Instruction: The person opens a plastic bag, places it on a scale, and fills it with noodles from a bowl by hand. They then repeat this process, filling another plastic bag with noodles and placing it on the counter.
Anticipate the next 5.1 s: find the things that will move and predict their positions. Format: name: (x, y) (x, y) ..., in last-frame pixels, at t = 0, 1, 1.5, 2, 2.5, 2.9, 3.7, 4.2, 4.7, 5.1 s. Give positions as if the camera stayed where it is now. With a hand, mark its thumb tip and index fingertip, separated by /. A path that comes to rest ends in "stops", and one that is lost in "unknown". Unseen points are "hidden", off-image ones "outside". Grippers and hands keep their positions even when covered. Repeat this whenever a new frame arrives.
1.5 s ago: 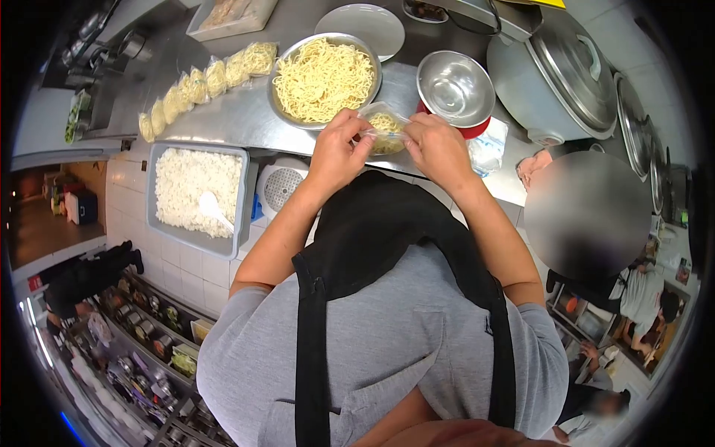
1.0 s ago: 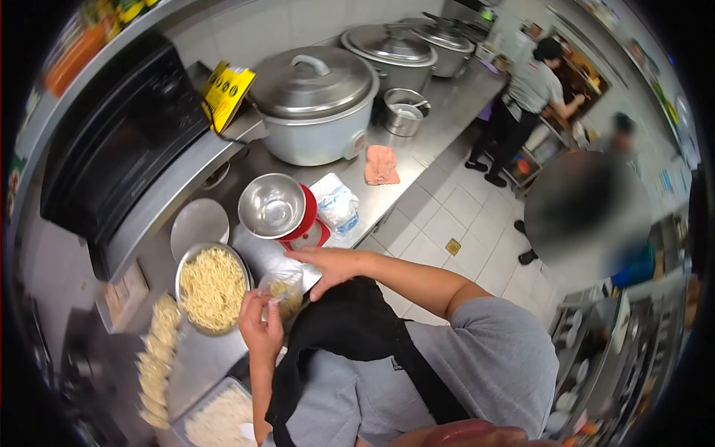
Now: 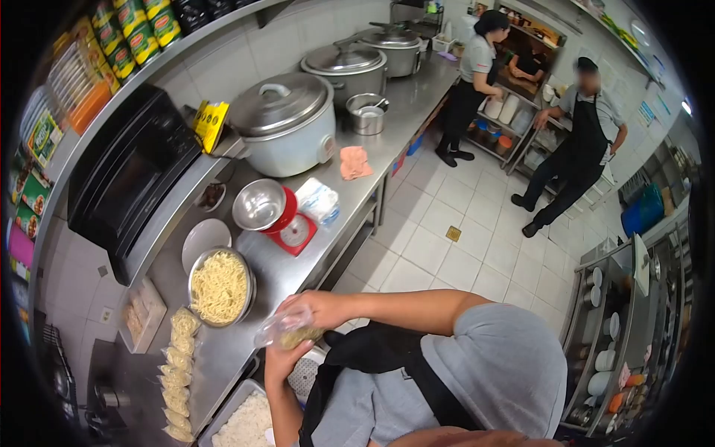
clear plastic bag filled with noodles: (295, 333) (520, 326) (534, 298) (519, 285) (499, 293) (502, 299) (494, 301) (500, 285) (481, 299) (493, 304)
left hand: (311, 342)/(294, 319) (518, 325)/(513, 300) (535, 302)/(526, 277) (520, 299)/(508, 272) (498, 296)/(488, 281) (498, 287)/(493, 281) (483, 294)/(492, 294) (369, 273)/(382, 270) (467, 303)/(463, 286) (488, 301)/(483, 294)
right hand: (286, 318)/(282, 319) (523, 306)/(514, 295) (548, 253)/(533, 261) (535, 244)/(523, 251) (515, 262)/(499, 264) (515, 272)/(500, 275) (505, 312)/(503, 289) (510, 289)/(497, 275) (494, 292)/(478, 284) (507, 292)/(490, 290)

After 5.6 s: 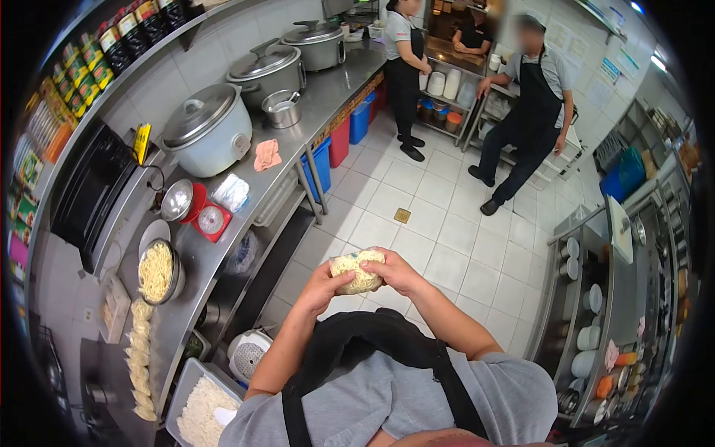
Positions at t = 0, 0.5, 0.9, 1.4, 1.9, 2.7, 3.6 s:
clear plastic bag filled with noodles: (356, 272) (344, 268) (322, 282) (267, 274) (188, 228) (148, 252) (131, 253)
left hand: (354, 272)/(352, 261) (336, 266)/(332, 249) (321, 283)/(320, 276) (265, 276)/(263, 263) (169, 238)/(176, 217) (147, 255)/(150, 246) (124, 248)/(128, 246)
right hand: (362, 262)/(359, 260) (351, 264)/(345, 256) (324, 276)/(320, 271) (273, 272)/(266, 252) (199, 221)/(197, 220) (154, 246)/(157, 246) (185, 237)/(185, 238)

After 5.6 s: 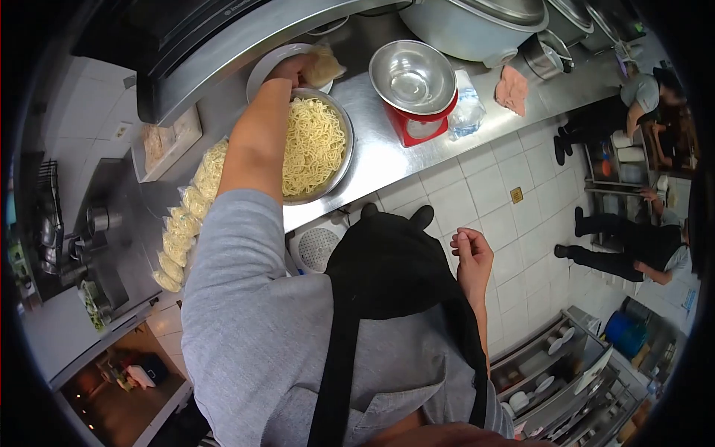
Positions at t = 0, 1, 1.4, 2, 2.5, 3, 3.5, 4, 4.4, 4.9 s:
empty clear plastic bag with blue print: hidden (466, 97) (466, 97) (473, 105) (476, 108) (476, 104) (502, 107) (520, 109) (525, 112) (482, 118)
left hand: (317, 56)/(316, 54) (454, 160)/(450, 155) (481, 155)/(476, 141) (478, 143)/(464, 125) (482, 141)/(472, 125) (489, 139)/(480, 116) (483, 133)/(464, 123) (489, 148)/(471, 130) (477, 125)/(472, 126) (478, 114)/(475, 107)
right hand: (461, 233)/(457, 230) (470, 132)/(468, 124) (470, 118)/(466, 115) (485, 116)/(482, 111) (488, 117)/(488, 112) (490, 114)/(485, 110) (544, 84)/(536, 86) (571, 90)/(563, 93) (570, 101)/(564, 102) (490, 115)/(487, 106)

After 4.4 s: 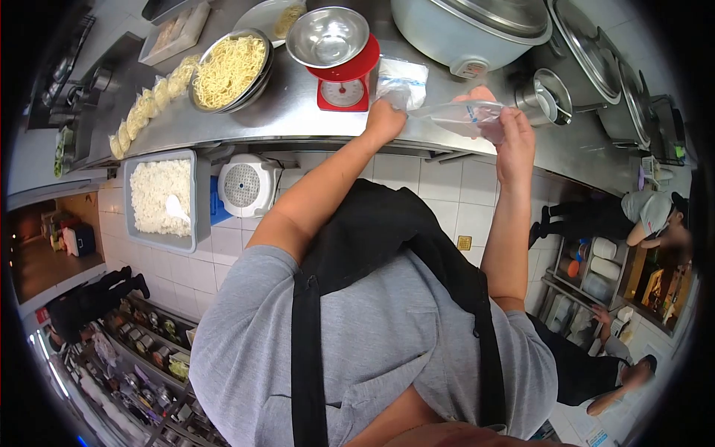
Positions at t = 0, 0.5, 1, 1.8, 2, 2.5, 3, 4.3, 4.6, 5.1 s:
empty clear plastic bag with blue print: (452, 115) (401, 106) (402, 103) (429, 110) (448, 124) (445, 124) (419, 121) (431, 120) (416, 119) (415, 131)
left hand: (400, 115)/(396, 116) (388, 94)/(398, 92) (406, 118)/(404, 91) (398, 111)/(388, 82) (401, 105)/(395, 76) (414, 105)/(416, 109) (426, 127)/(409, 128) (414, 121)/(416, 113) (407, 111)/(406, 107) (409, 120)/(408, 115)
right hand: (504, 109)/(496, 110) (409, 104)/(414, 96) (408, 98)/(409, 96) (463, 78)/(450, 68) (486, 90)/(473, 80) (494, 122)/(487, 119) (430, 120)/(430, 123) (439, 120)/(444, 112) (427, 126)/(429, 119) (424, 129)/(422, 124)

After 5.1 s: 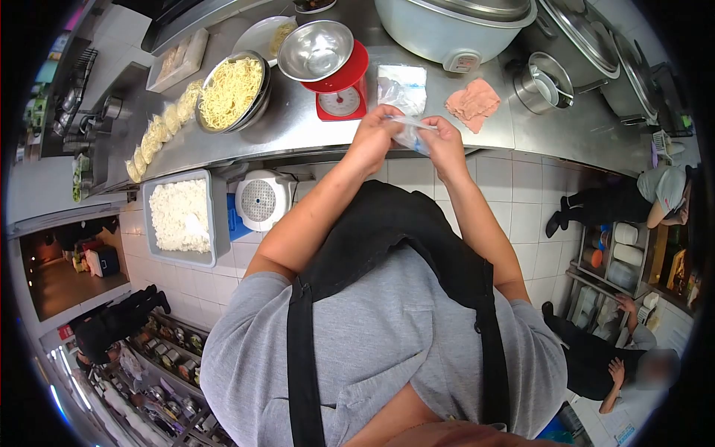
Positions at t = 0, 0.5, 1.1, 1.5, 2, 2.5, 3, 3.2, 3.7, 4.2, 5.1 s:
empty clear plastic bag with blue print: (410, 131) (405, 133) (336, 133) (210, 122) (202, 99) (201, 97) (202, 94) (203, 94) (204, 92) (211, 88) (209, 117)
handful of yellow noodles: hidden hidden hidden hidden (196, 94) (204, 98) (173, 85) (154, 78) (211, 91) (184, 80) (231, 82)
left hand: (401, 121)/(400, 116) (388, 121)/(388, 116) (313, 142)/(315, 134) (187, 140)/(183, 131) (196, 119)/(186, 112) (193, 117)/(184, 109) (194, 116)/(186, 106) (195, 115)/(187, 106) (196, 115)/(187, 103) (203, 111)/(194, 99) (198, 121)/(198, 120)
right hand: (419, 128)/(416, 123) (419, 126)/(416, 125) (328, 143)/(325, 129) (209, 128)/(204, 115) (203, 95)/(202, 85) (204, 106)/(202, 92) (172, 85)/(175, 75) (144, 75)/(157, 64) (210, 106)/(208, 90) (187, 74)/(185, 64) (232, 95)/(231, 70)

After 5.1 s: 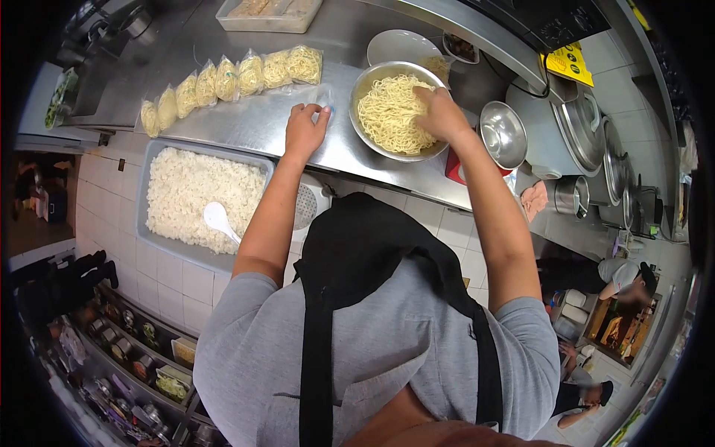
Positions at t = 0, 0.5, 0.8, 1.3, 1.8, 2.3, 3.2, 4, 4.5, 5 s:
handful of yellow noodles: (416, 103) (399, 92) (423, 82) (434, 86) (443, 92) (518, 51) (671, 146) (655, 171) (614, 143) (552, 125)
left hand: (327, 110)/(317, 105) (393, 102)/(384, 66) (423, 108)/(425, 73) (418, 97)/(421, 79) (415, 104)/(418, 86) (402, 107)/(402, 97) (399, 122)/(386, 103) (521, 105)/(509, 76) (533, 81)/(543, 103) (517, 78)/(527, 94)
right hand: (415, 120)/(418, 88) (413, 105)/(415, 82) (428, 86)/(425, 70) (442, 82)/(439, 69) (457, 88)/(452, 73) (528, 38)/(523, 30) unknown

